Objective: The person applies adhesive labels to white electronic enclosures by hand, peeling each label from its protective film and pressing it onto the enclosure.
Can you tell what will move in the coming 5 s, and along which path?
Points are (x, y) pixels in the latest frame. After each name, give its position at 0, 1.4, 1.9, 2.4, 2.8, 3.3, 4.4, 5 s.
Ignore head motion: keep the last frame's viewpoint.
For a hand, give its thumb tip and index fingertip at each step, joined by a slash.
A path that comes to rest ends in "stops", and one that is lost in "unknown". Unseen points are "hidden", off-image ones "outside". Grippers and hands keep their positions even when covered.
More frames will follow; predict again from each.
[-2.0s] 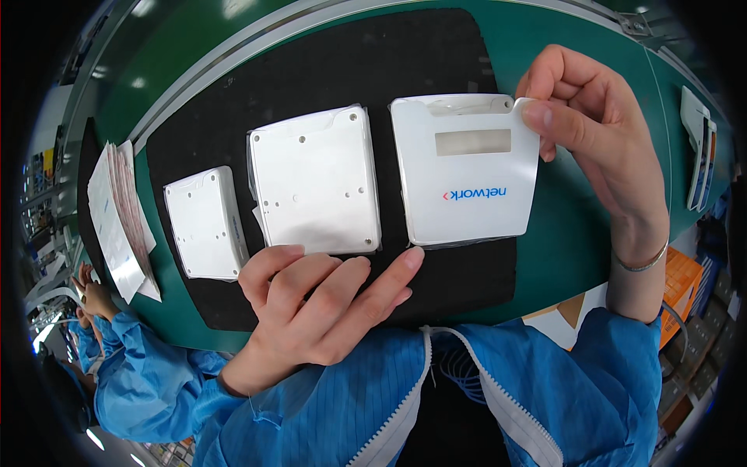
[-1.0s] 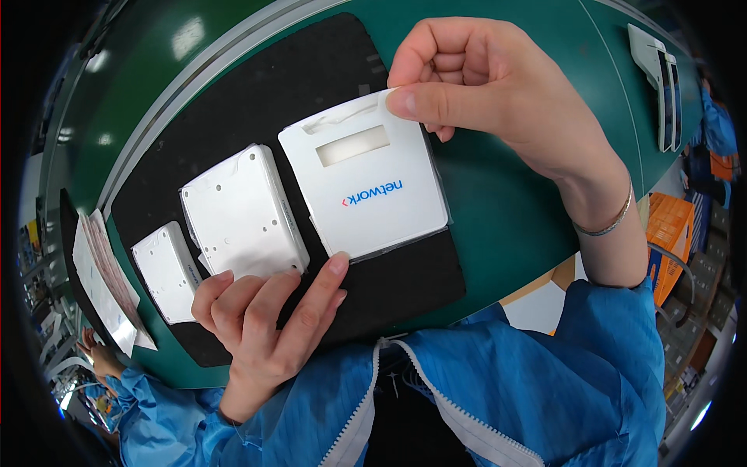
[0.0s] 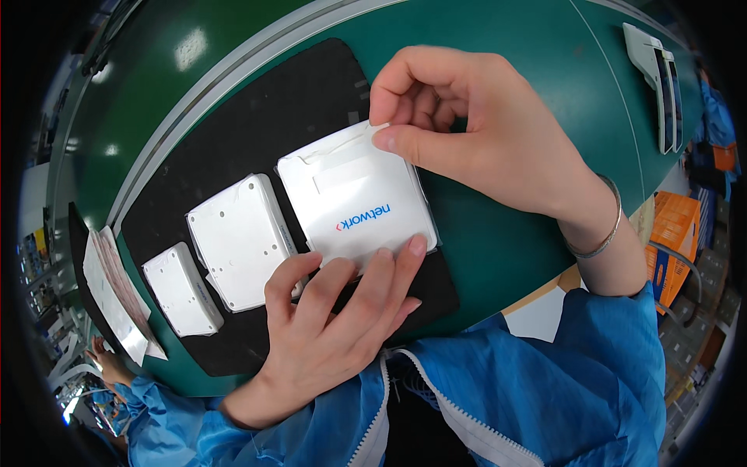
white network label with window: (354, 196) (369, 201) (364, 201) (361, 203) (367, 205) (358, 206) hidden (355, 223)
left hand: (396, 305)/(399, 255) (408, 297)/(419, 249) (342, 299)/(340, 265) (352, 308)/(364, 271) (349, 306)/(363, 273) (336, 307)/(358, 274) (363, 307)/(355, 260) (328, 370)/(337, 347)
right hand: (389, 139)/(392, 126) (398, 129)/(410, 91) (375, 132)/(364, 118) (371, 168)/(347, 133) (373, 142)/(341, 122) (321, 166)/(318, 137) (322, 177)/(294, 162) (374, 137)/(319, 133)

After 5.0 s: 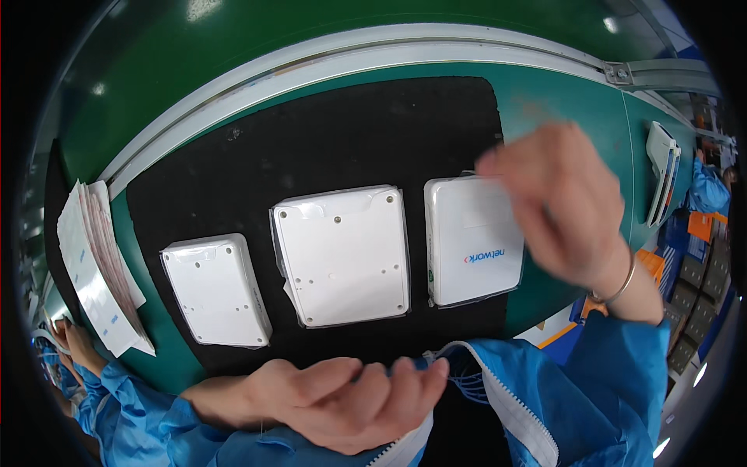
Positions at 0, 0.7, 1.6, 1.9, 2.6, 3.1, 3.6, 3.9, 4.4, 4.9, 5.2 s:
white backing sheet of labels: (93, 271) (93, 271) (93, 271) (93, 271) (93, 271) (93, 271) (93, 271) (93, 271) (91, 290) (136, 379) (216, 376)
left hand: (408, 376)/(429, 355) (297, 344)/(302, 332) (273, 346)/(266, 334) (262, 252)/(267, 230) (281, 205)/(288, 188) (273, 210)/(288, 190) (280, 341)/(300, 313) (278, 353)/(293, 341) (145, 332)/(129, 330) (198, 433)/(143, 416) (198, 377)/(154, 319)
right hand: (509, 188)/(479, 172) (495, 284)/(454, 277) (404, 178)/(393, 154) (394, 177)/(400, 175) (392, 204)/(376, 191) (389, 162)/(374, 149) (442, 307)/(409, 292) (431, 308)/(408, 300) (267, 367)/(243, 357) (166, 375)/(168, 356) (251, 404)/(241, 361)

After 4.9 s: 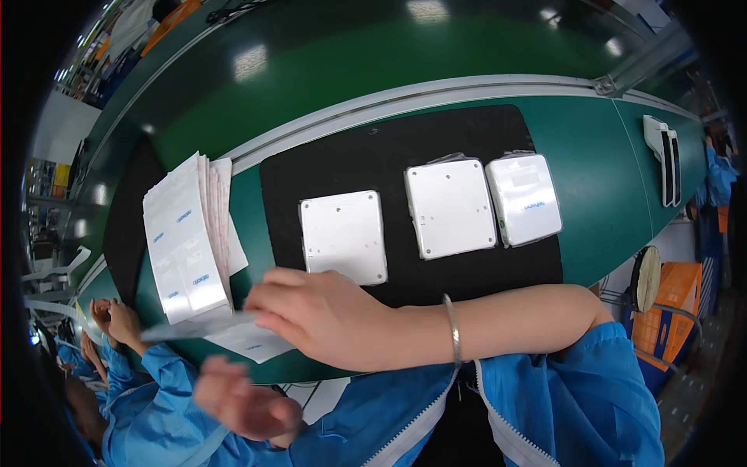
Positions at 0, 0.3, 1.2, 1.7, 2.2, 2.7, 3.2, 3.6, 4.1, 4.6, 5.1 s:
white backing sheet of labels: (222, 327) (330, 317) (362, 296) (372, 311) (382, 319) (412, 332) (215, 285) (248, 228) stops
white network label with window: hidden hidden (386, 273) (407, 294) (414, 324) (490, 359) (548, 341) (549, 102) (536, 86) (486, 167) (460, 211)
white network label with window: hidden hidden (402, 345) (410, 356) (366, 348) (312, 334) (254, 313) (253, 255) stops
left hand: (283, 387)/(216, 364) (312, 315)/(280, 257) (368, 270)/(369, 236) (353, 206)/(394, 252) (373, 273)/(374, 278) (419, 309)/(393, 295) (146, 202)/(144, 206) (189, 161)/(179, 142) (377, 272)/(364, 253) (403, 324)/(396, 298) (407, 301)/(399, 290)
right hand: (264, 324)/(269, 310) (365, 339)/(366, 292) (419, 243)/(419, 221) (457, 286)/(452, 291) (463, 330)/(457, 337) (510, 376)/(519, 363) (551, 339)/(571, 337) (618, 135)/(619, 120) (580, 91)/(577, 83) (544, 132)/(532, 126) (495, 169)/(492, 166)

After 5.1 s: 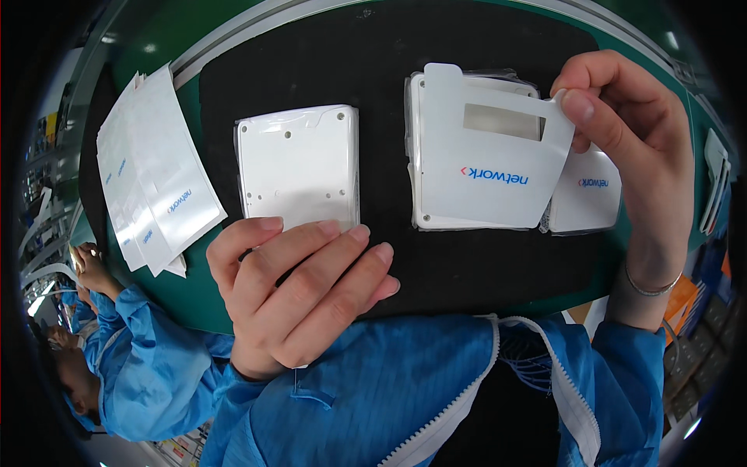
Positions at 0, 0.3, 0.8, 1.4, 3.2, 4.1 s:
white square enclosure: (467, 152) (467, 152) (467, 152) (467, 152) (482, 155) (462, 161)
white network label with window: (495, 152) (501, 154) (488, 157) (480, 153) (480, 152) (463, 161)
left hand: (386, 271)/(376, 256) (391, 272)/(379, 256) (396, 282)/(396, 257) (405, 274)/(416, 235) (429, 236)/(412, 151) (420, 260)/(422, 205)
right hand: (574, 104)/(563, 95) (581, 104)/(572, 98) (563, 108)/(554, 100) (542, 103)/(541, 100) (536, 102)/(541, 92) (592, 148)/(598, 132)

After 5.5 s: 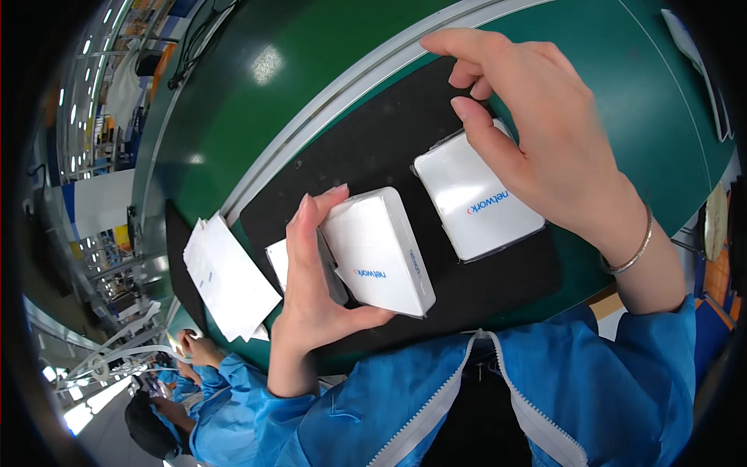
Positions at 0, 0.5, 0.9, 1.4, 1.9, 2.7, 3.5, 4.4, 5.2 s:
white square enclosure: (378, 252) (376, 256) (389, 233) stops
white square enclosure: (286, 266) (286, 266) (286, 266) (286, 266) (286, 266) (309, 263) (318, 262) (316, 261) (306, 275)
white backing sheet of labels: (237, 276) (237, 276) (237, 276) (255, 262) stops
white network label with window: (368, 251) (364, 253) (375, 237) stops
white network label with window: hidden hidden hidden (284, 268) (281, 276) (245, 283) stops
left hand: (395, 308)/(311, 188) (394, 313)/(291, 190) (313, 278)/(291, 256) (232, 269)/(206, 259) (225, 268)/(202, 259) (333, 307)/(265, 261) (339, 333)/(331, 321) (352, 314)/(344, 287) (333, 322)/(315, 300)
right hand: (482, 104)/(434, 52) (475, 107)/(422, 48) (484, 95)/(451, 50) (330, 172)/(290, 155) (215, 223)/(207, 202) (325, 224)/(324, 208) (362, 294)/(342, 290) (340, 211)/(320, 209) (226, 222)/(224, 210)

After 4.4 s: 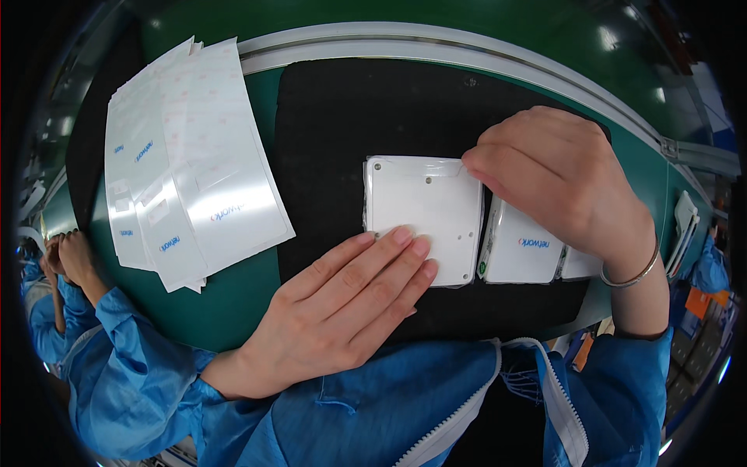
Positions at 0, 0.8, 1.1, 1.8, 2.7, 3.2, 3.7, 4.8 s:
white square enclosure: (423, 219) (414, 237) stops
white backing sheet of labels: (216, 163) (216, 163) (210, 155) (153, 137) (200, 140) (239, 141) (212, 138) (219, 147)
white network label with window: (231, 196) (231, 196) (237, 189) (194, 190) (212, 248) (284, 274) (284, 248) (298, 268)
left hand: (402, 305)/(423, 268) (379, 313)/(386, 277) (203, 233)/(147, 198) (118, 204)/(114, 161) (148, 185)/(106, 144) (174, 185)/(164, 125) (149, 203)/(134, 154) (153, 232)/(119, 195)
right hand: (494, 178)/(491, 162) (271, 60)/(279, 41) (219, 67)/(218, 31) (146, 144)/(151, 38) (254, 193)/(240, 186) (350, 266)/(337, 279) (377, 239)/(372, 245) (376, 281)/(361, 294)

